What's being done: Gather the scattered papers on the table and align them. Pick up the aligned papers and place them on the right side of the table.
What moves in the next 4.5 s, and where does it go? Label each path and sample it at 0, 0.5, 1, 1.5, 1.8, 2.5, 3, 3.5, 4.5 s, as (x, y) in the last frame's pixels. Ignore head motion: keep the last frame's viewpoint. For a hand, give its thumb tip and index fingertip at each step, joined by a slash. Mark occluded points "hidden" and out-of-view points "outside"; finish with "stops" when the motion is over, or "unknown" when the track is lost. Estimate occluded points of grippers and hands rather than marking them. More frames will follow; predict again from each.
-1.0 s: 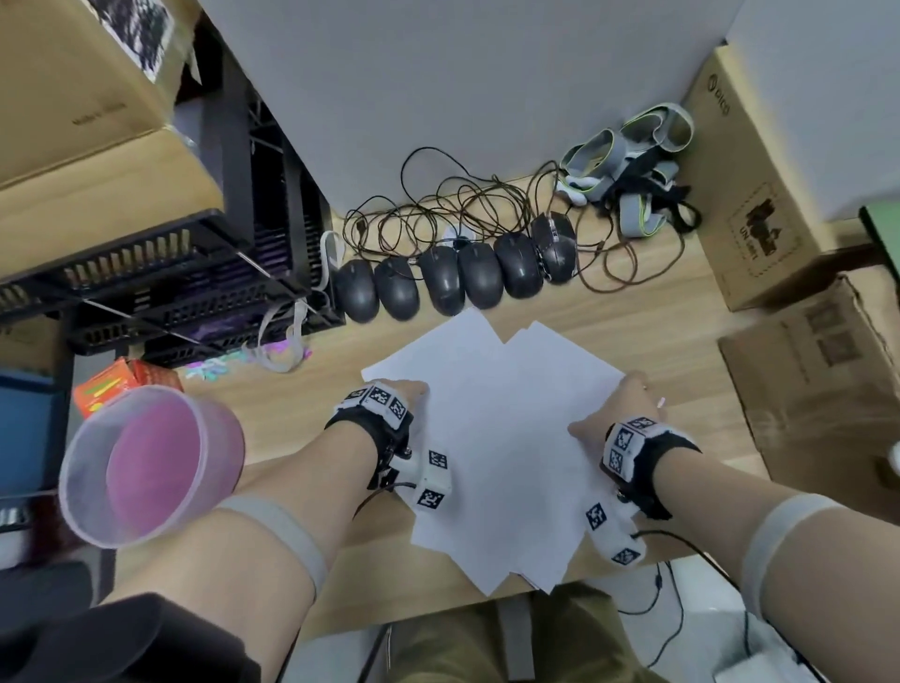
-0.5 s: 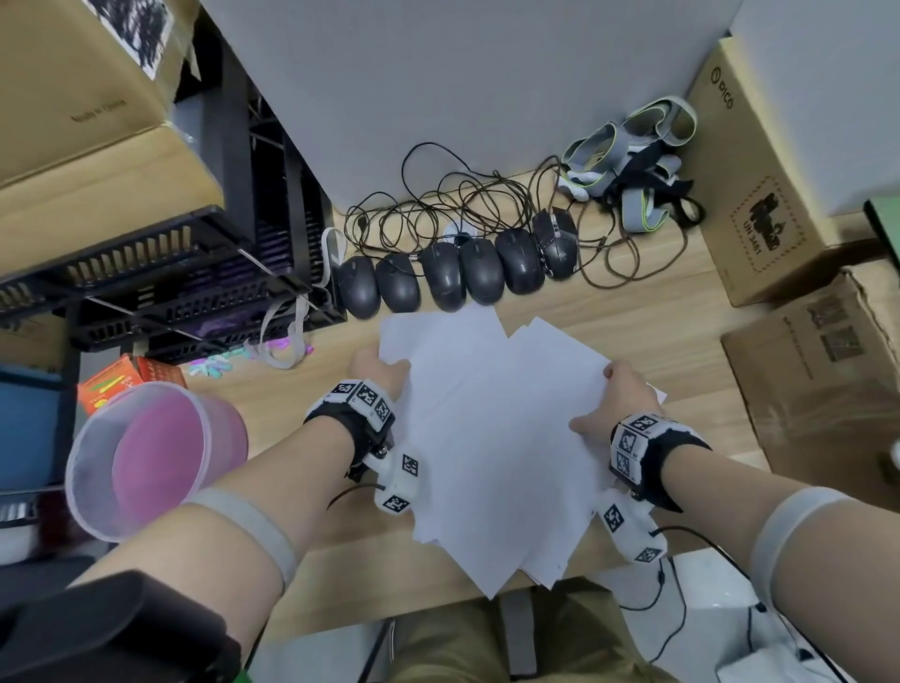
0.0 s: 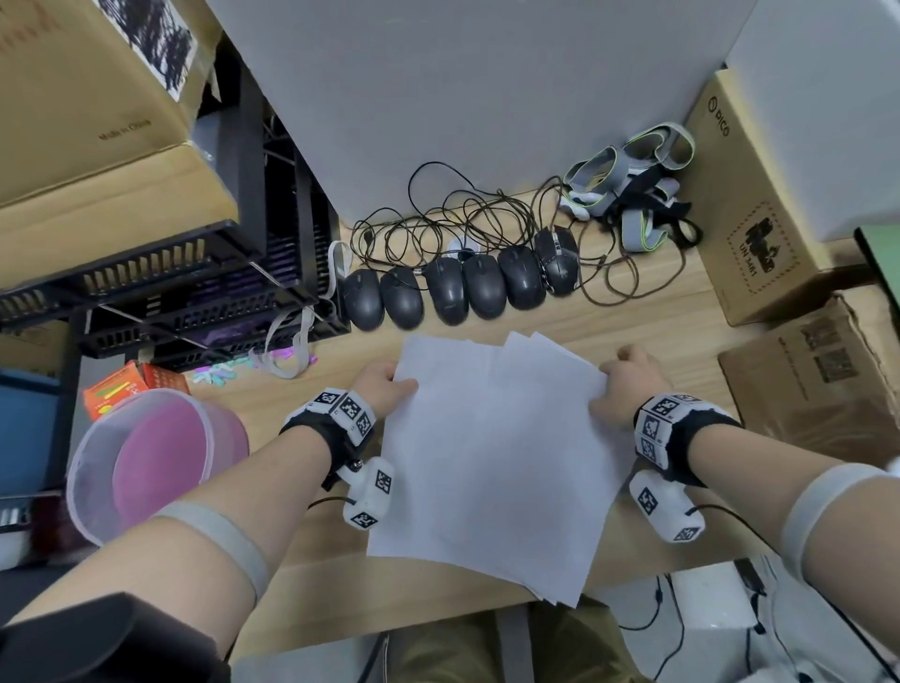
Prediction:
stack of white paper sheets: (498, 459) (504, 461) (486, 455) (469, 448) (468, 454) (468, 476) (462, 464) (500, 471) (464, 276)
left hand: (412, 383)/(415, 389) (440, 390)/(433, 386) (445, 400)/(430, 387) (411, 402)/(397, 395) (417, 415)/(412, 402) (407, 429)/(395, 433) (407, 403)/(395, 410) (460, 400)/(447, 395) (407, 303)/(391, 270)
right hand: (601, 405)/(595, 385) (586, 399)/(569, 385) (530, 377)/(503, 334) (534, 406)/(526, 387) (490, 395)/(502, 375) (538, 421)/(540, 409) (550, 434)/(541, 417) (566, 438)/(592, 440) (521, 310)/(534, 275)

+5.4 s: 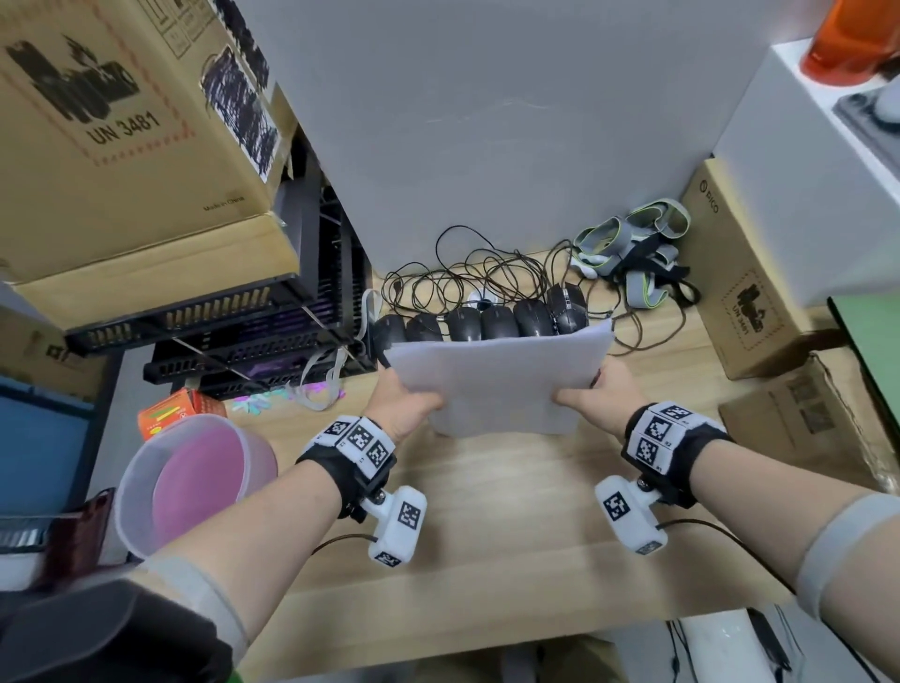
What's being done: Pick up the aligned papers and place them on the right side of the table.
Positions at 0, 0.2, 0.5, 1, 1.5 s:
stack of white paper sheets: (501, 380) (503, 372) (505, 373) (509, 359) (588, 447)
left hand: (444, 405)/(447, 369) (448, 404)/(450, 370) (452, 401)/(457, 371) (468, 389)/(463, 368) (532, 454)/(527, 471)
right hand: (558, 397)/(557, 374) (552, 393)/(552, 368) (548, 388)/(546, 360) (554, 375)/(557, 361) (655, 440)/(652, 424)

